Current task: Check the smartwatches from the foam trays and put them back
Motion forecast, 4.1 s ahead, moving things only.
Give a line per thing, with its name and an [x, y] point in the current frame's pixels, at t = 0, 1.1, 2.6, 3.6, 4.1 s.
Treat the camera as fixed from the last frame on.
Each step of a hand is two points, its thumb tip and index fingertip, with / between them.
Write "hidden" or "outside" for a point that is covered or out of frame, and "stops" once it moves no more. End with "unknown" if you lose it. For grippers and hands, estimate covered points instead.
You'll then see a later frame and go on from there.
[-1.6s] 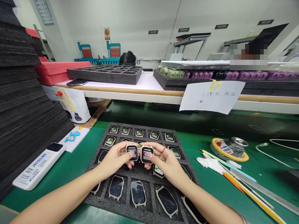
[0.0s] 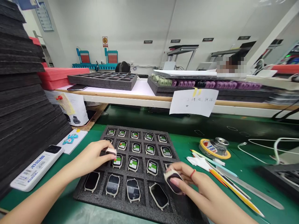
silver smartwatch: [110, 153] [121, 156] [118, 157] [119, 157] [124, 153]
silver smartwatch: [174, 181] [138, 159] [140, 157] [138, 159] [143, 154]
left hand: [116, 154]/[114, 154] [118, 137]/[127, 158] [117, 139]/[125, 159] [119, 140]/[125, 159] [124, 141]/[131, 149]
right hand: [169, 176]/[167, 177] [144, 160]/[133, 147] [145, 160]/[136, 147] [143, 161]/[135, 149] [147, 149]/[138, 146]

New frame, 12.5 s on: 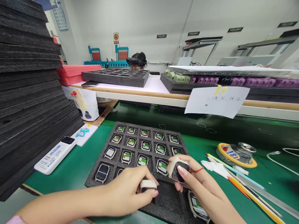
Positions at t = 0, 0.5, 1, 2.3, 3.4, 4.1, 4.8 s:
silver smartwatch: [149, 186] [134, 173] [133, 179] [133, 178] [132, 171] [147, 164] [148, 171]
silver smartwatch: [179, 170] [159, 173] [158, 181] [157, 186] [159, 175] [167, 167] [166, 172]
left hand: [154, 193]/[155, 187] [136, 147]/[142, 178] [135, 152]/[141, 182] [135, 154]/[141, 179] [134, 150]/[139, 173] [148, 161]/[154, 157] [154, 171]/[156, 163]
right hand: [177, 164]/[167, 160] [166, 173]/[152, 156] [165, 181]/[148, 163] [167, 191]/[151, 172] [167, 176]/[155, 159] [173, 162]/[160, 153] [165, 169]/[157, 160]

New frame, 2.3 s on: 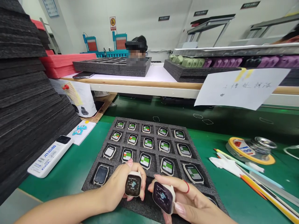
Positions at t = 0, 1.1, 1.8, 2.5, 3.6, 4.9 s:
silver smartwatch: [134, 185] [133, 178] [151, 170] [154, 177] [152, 182] [152, 182]
silver smartwatch: [164, 197] [166, 184] [175, 172] [173, 178] [175, 202] [175, 202]
silver smartwatch: [101, 175] [101, 175] [101, 175] [101, 175] [101, 175] [122, 162]
silver smartwatch: [121, 186] [121, 186] [121, 186] [121, 186] [121, 186] [174, 172]
black foam tray of lit smartwatches: [146, 163] [146, 163] [146, 163] [146, 163] [145, 159] [148, 150]
left hand: [136, 157]/[144, 186] [135, 152]/[141, 179] [151, 166]/[158, 159] [159, 178]/[160, 166] [128, 187]/[136, 175] [128, 138]/[132, 160]
right hand: [175, 204]/[155, 178] [176, 187]/[160, 164] [182, 168]/[165, 154] [173, 177]/[161, 163] outside/[161, 182] [170, 163]/[162, 161]

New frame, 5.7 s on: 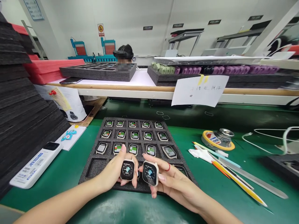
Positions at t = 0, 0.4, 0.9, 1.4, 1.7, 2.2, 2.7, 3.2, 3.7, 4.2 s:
silver smartwatch: [127, 170] [127, 170] [126, 171] [126, 170] [125, 170] [126, 169] [128, 167] [138, 165] [137, 167] [134, 168]
silver smartwatch: [150, 173] [150, 176] [150, 177] [150, 174] [149, 174] [149, 174] [151, 166] [155, 167] [155, 169] [152, 168]
left hand: [128, 144]/[136, 170] [127, 145]/[136, 171] [126, 145]/[135, 170] [127, 144]/[134, 170] [126, 145]/[134, 170] [126, 144]/[135, 170] [129, 145]/[136, 166] [139, 167]/[145, 158] [141, 170]/[145, 161] [138, 165]/[143, 159]
right hand: [158, 174]/[144, 156] [158, 178]/[144, 160] [158, 178]/[144, 159] [158, 175]/[144, 158] [157, 175]/[144, 158] [156, 178]/[143, 158] [159, 165]/[146, 150] [157, 164]/[148, 154] [154, 166]/[146, 157] [153, 163]/[145, 156]

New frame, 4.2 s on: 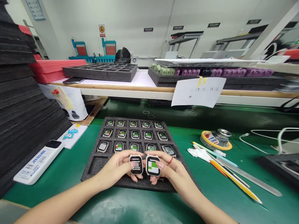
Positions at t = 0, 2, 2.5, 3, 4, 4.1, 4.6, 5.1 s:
silver smartwatch: [136, 164] [97, 167] [97, 167] hidden hidden hidden hidden hidden
silver smartwatch: [153, 165] [115, 169] hidden hidden hidden hidden hidden hidden
black foam tray of unlit smartwatches: [283, 168] hidden hidden [154, 155] [136, 142] stops
silver smartwatch: hidden hidden [203, 197] [203, 197] [159, 160] [160, 161] [140, 146] [125, 146]
silver smartwatch: hidden hidden outside outside [181, 165] [182, 163] [174, 146] [145, 145]
left hand: [140, 162]/[144, 157] [109, 165]/[115, 161] [141, 154]/[155, 173] [105, 153]/[112, 151] [170, 165]/[166, 156] [170, 163]/[167, 157] [148, 136]/[141, 140] [124, 125]/[133, 147]

